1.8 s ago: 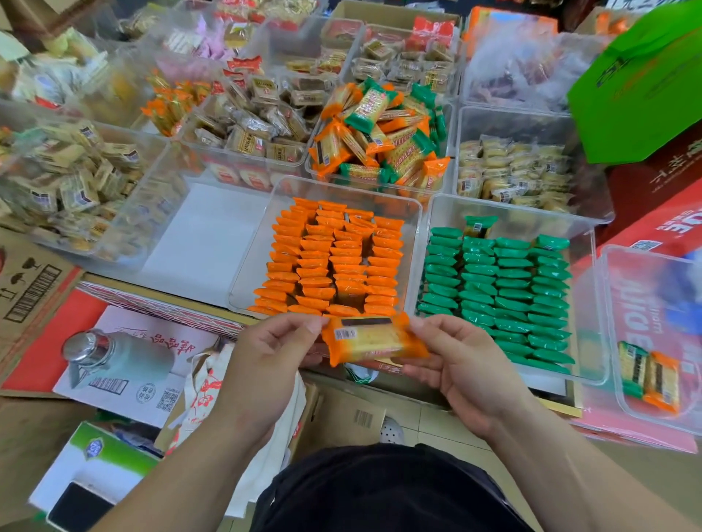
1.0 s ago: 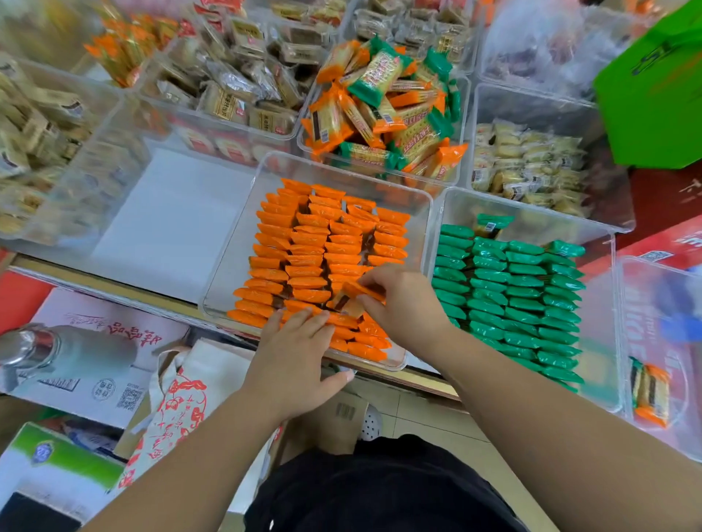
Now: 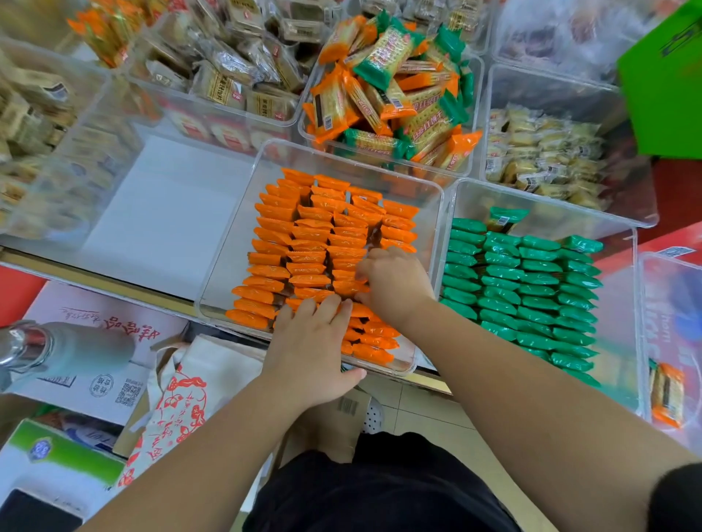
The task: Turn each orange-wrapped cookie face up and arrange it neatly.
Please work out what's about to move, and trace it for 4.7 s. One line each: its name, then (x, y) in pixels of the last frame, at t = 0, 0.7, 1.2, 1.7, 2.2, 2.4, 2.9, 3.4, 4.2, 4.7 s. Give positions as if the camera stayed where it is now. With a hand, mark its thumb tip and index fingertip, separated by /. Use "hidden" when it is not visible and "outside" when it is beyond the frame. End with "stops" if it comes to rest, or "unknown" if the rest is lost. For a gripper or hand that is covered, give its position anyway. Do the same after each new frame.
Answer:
orange-wrapped cookie packet: (351, 287) (412, 268) (436, 315) (409, 377) (420, 413) (414, 415) (414, 404) (402, 419) (384, 272) (352, 292)
left hand: (369, 362)/(349, 293) (374, 361)/(351, 300) (357, 362)/(352, 303) (342, 390)/(342, 387) (348, 436)/(352, 435) (355, 434)/(366, 435) (329, 437)/(375, 435) (343, 401)/(352, 426) (375, 349)/(348, 300) (367, 347)/(341, 317)
right hand: (354, 289)/(359, 275) (435, 279)/(448, 284) (467, 334)/(479, 340) (488, 406)/(488, 415) (512, 449)/(521, 455) (476, 441)/(468, 443) (494, 454)/(456, 404) (470, 413)/(471, 430) (404, 278)/(401, 261) (359, 291)/(354, 283)

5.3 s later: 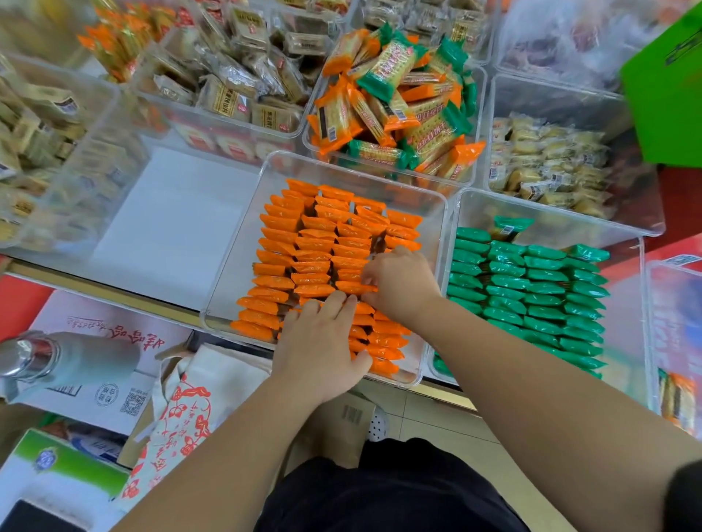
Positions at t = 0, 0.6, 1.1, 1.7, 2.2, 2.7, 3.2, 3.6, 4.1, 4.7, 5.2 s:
orange-wrapped cookie packet: (355, 287) (377, 268) (441, 308) (410, 388) (425, 417) (434, 422) (407, 463) (328, 467) (364, 403) (389, 254) (351, 283)
left hand: (368, 341)/(352, 291) (373, 334)/(360, 298) (373, 330)/(351, 311) (337, 382)/(363, 394) (333, 415)/(352, 433) (348, 445)/(389, 435) (343, 461)/(339, 474) (225, 479)/(252, 472) (310, 440)/(307, 398) (391, 330)/(352, 283) (382, 331)/(353, 286)
right hand: (360, 289)/(361, 278) (390, 265)/(404, 262) (463, 323)/(483, 328) (461, 408)/(483, 421) (523, 428)/(525, 444) (501, 451)/(461, 398) (472, 452)/(514, 487) (415, 476)/(379, 456) (419, 422)/(407, 386) (406, 249)/(403, 233) (354, 285)/(356, 276)

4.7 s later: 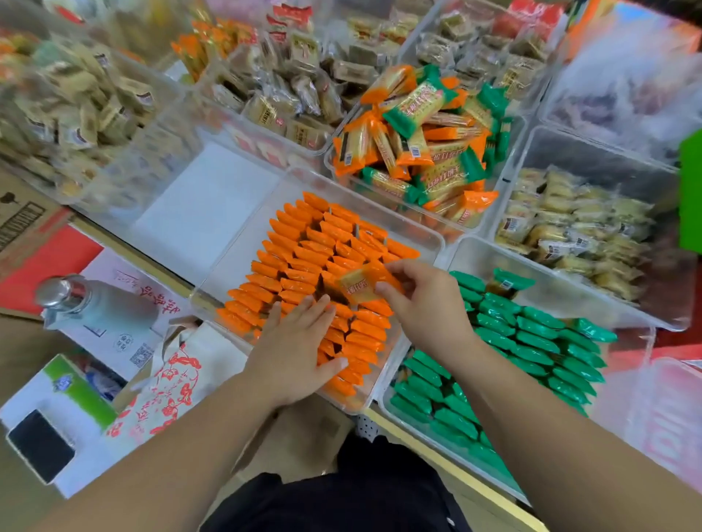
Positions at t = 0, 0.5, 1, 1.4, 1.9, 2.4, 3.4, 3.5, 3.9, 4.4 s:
orange-wrapped cookie packet: (364, 282) (333, 300) stops
orange-wrapped cookie packet: hidden hidden (336, 281) (338, 274) (385, 258) (397, 299) (346, 387) (347, 385) (356, 403) (358, 400)
left hand: (350, 354)/(332, 300) (345, 353)/(333, 304) (345, 334)/(329, 282) (359, 343)/(334, 286) (359, 338)/(340, 284) (360, 339)/(341, 287) (312, 391)/(302, 379) (304, 384)/(294, 373) (307, 401)/(285, 369) (292, 375)/(294, 401)
right hand: (379, 281)/(382, 266) (334, 303)/(339, 295) (351, 288)/(346, 277) (346, 275)/(349, 270) (396, 264)/(411, 269) (418, 307)/(430, 315) (390, 407)/(392, 405) (396, 402)/(405, 408) (411, 429)/(434, 411) (413, 408)/(414, 422)

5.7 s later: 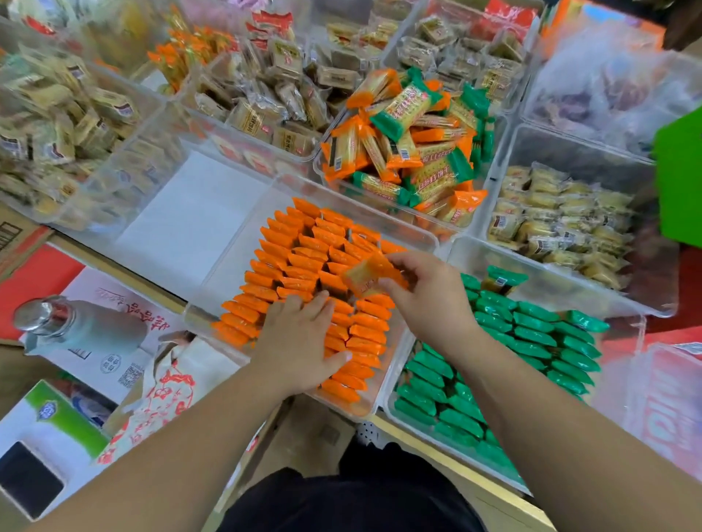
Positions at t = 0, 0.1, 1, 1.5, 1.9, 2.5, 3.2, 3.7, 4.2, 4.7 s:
orange-wrapped cookie packet: (371, 274) (357, 280) hidden hidden hidden hidden (350, 319) stops
orange-wrapped cookie packet: (332, 282) (332, 281) (333, 277) (340, 272) (395, 258) (401, 304) (370, 367) (360, 379) (365, 405) (361, 372)
left hand: (352, 349)/(331, 294) (351, 348)/(329, 298) (346, 340)/(331, 280) (344, 342)/(333, 280) (342, 332)/(335, 285) (341, 328)/(338, 280) (304, 379)/(308, 390) (295, 391)/(296, 354) (299, 376)/(297, 412) (293, 349)/(303, 361)
right hand: (382, 277)/(383, 255) (365, 278)/(365, 257) (346, 281)/(340, 277) (353, 270)/(355, 272) (414, 276)/(424, 285) (420, 315)/(427, 324) (418, 380)/(433, 396) (423, 402)/(422, 374) (428, 381)/(443, 406) (425, 352)/(417, 369)

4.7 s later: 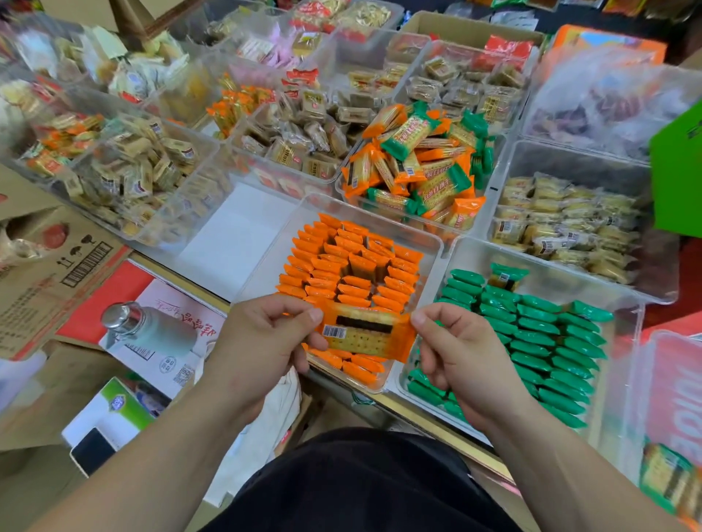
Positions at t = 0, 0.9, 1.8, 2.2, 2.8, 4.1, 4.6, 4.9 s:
orange-wrapped cookie packet: (365, 330) (417, 288) (370, 262) (351, 281) hidden hidden hidden hidden
orange-wrapped cookie packet: (362, 265) (362, 260) (303, 265) (289, 298) (320, 312) (522, 352) (674, 439) outside
left hand: (313, 310)/(320, 318) (365, 288)/(355, 285) (291, 264)/(293, 265) (274, 300)/(281, 295) (301, 318)/(312, 309) (467, 353)/(501, 325) (624, 425)/(648, 404) (660, 465)/(662, 427)
right hand: (416, 315)/(409, 327) (428, 296)/(432, 285) (376, 268)/(375, 260) (370, 283)/(363, 286) (347, 320)/(350, 302) (531, 364)/(544, 346) outside outside

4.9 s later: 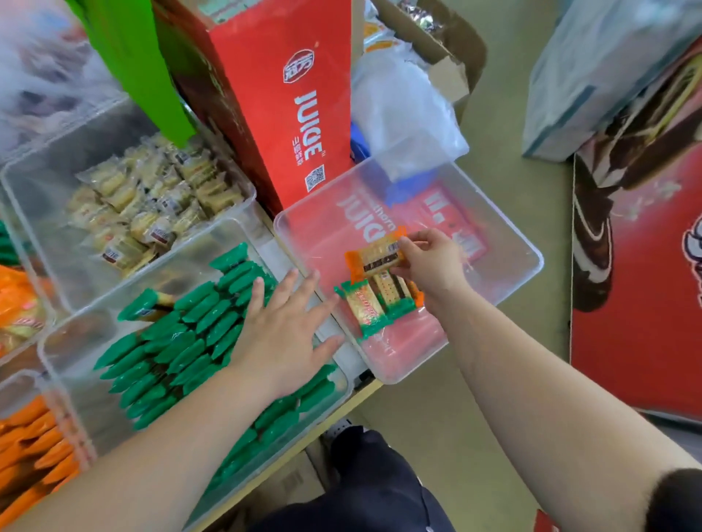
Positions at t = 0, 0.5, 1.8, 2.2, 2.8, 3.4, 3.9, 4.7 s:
orange-wrapped cookie packet: (378, 256) (346, 255) hidden hidden (296, 318) stops
left hand: (345, 329)/(336, 287) (344, 328)/(336, 287) outside outside outside outside outside outside
right hand: (400, 241)/(403, 243) (367, 256)/(371, 248) outside/(4, 472) outside outside outside outside outside

